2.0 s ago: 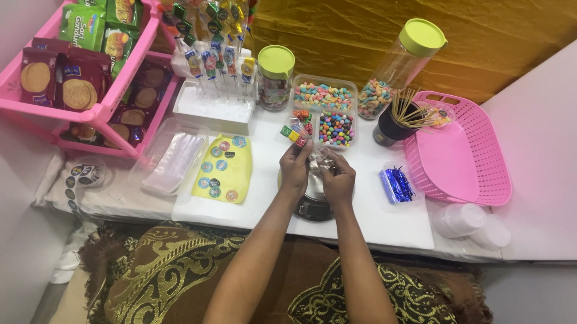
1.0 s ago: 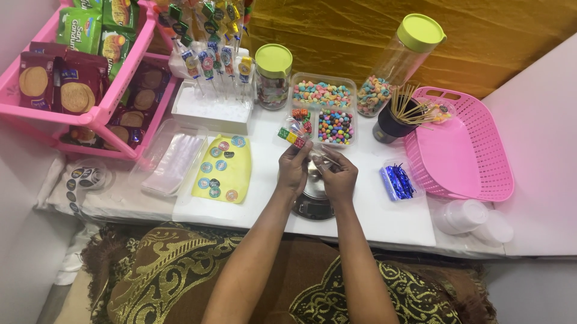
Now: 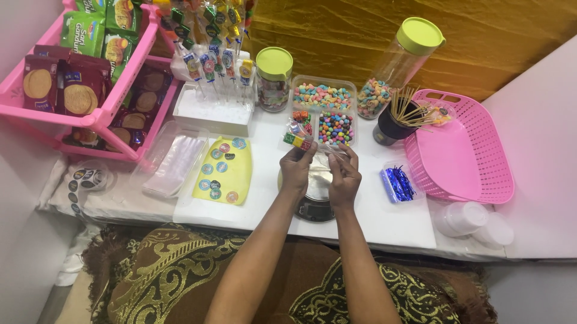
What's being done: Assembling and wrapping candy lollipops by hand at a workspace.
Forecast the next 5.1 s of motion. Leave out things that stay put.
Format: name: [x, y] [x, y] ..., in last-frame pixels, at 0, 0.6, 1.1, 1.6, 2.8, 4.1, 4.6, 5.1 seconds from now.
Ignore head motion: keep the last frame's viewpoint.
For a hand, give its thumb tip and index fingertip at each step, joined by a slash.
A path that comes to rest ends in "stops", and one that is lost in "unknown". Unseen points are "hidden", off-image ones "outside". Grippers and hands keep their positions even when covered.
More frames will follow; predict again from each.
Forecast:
wrapped multicolored candy lollipop: [304, 145] [299, 140] [302, 147] [306, 146] [323, 178] [327, 184] stops
round pinkish-orange sticker: [233, 197] [233, 197] [233, 197] [233, 197] [233, 197] [234, 193] [244, 185] [312, 174]
left hand: [319, 142]/[313, 148] [312, 139]/[309, 144] [316, 143]/[314, 145] [318, 150]/[316, 150] [309, 174]/[304, 169] [231, 196]/[232, 192] [238, 190]/[239, 184] [311, 177]/[307, 176]
right hand: [330, 158]/[326, 154] [346, 154]/[331, 160] [359, 163]/[336, 148] [318, 167]/[327, 155] [324, 158]/[327, 169] [329, 169]/[334, 160] [328, 171]/[335, 157] [333, 169]/[332, 161]

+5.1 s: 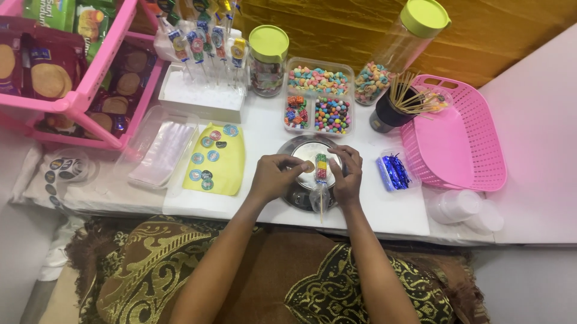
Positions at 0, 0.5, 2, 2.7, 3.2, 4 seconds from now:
wrapped multicolored candy lollipop: [321, 176] [320, 176] [321, 172] [317, 159] stops
round pinkish-orange sticker: [308, 167] [319, 162] [328, 160] [320, 145] [323, 146] [323, 149]
left hand: [306, 168]/[302, 167] [315, 166]/[313, 162] [325, 163]/[318, 155] [318, 145]/[318, 144] [321, 147]/[316, 142] [327, 150]/[319, 152]
right hand: [329, 160]/[327, 151] [322, 165]/[324, 164] [327, 161]/[337, 152] [322, 145]/[323, 139] [325, 145]/[328, 151] [328, 147]/[332, 134]

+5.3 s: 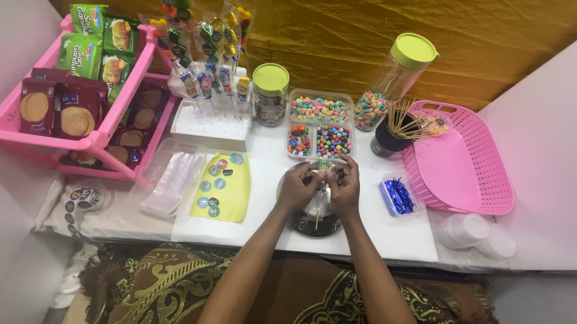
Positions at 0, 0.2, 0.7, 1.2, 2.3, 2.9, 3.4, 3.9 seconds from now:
wrapped multicolored candy lollipop: [322, 180] [321, 180] [322, 181] [330, 183] [311, 166] [167, 87] [162, 84] [160, 80]
round pinkish-orange sticker: [323, 174] [322, 174] [323, 175] [330, 176] [309, 157] [167, 86] [162, 84] [160, 79]
left hand: [326, 175]/[321, 173] [326, 176]/[321, 173] [325, 178]/[321, 172] [334, 188]/[327, 176] [318, 173]/[307, 154] [178, 101]/[169, 93] [172, 94]/[165, 88] [167, 89]/[164, 84]
right hand: [327, 172]/[340, 155] [328, 172]/[340, 156] [330, 172]/[338, 157] [339, 171]/[350, 157] [328, 176]/[325, 174] [337, 175]/[328, 180] stops

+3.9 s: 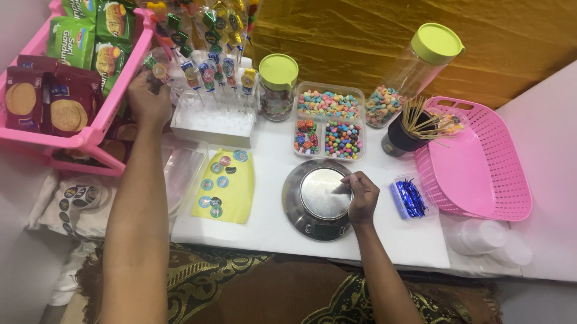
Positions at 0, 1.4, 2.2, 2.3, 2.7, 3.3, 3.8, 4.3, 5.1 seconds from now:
wrapped multicolored candy lollipop: [160, 72] [176, 77] stops
round pinkish-orange sticker: [160, 70] [178, 78] stops
left hand: [168, 82]/[165, 76] [178, 90]/[178, 85] [188, 87]/[178, 81] [189, 85]/[178, 80] [192, 84]/[171, 74] [182, 102]/[174, 107] [331, 212]/[311, 165] [332, 226]/[316, 164] [333, 216]/[316, 167]
right hand: [352, 177]/[340, 184] [355, 176]/[342, 183] [353, 175]/[341, 183] [351, 176]/[340, 183] [349, 174]/[340, 182] [349, 173]/[343, 183] [349, 173]/[345, 183] [353, 170]/[346, 179] [448, 134]/[456, 133]

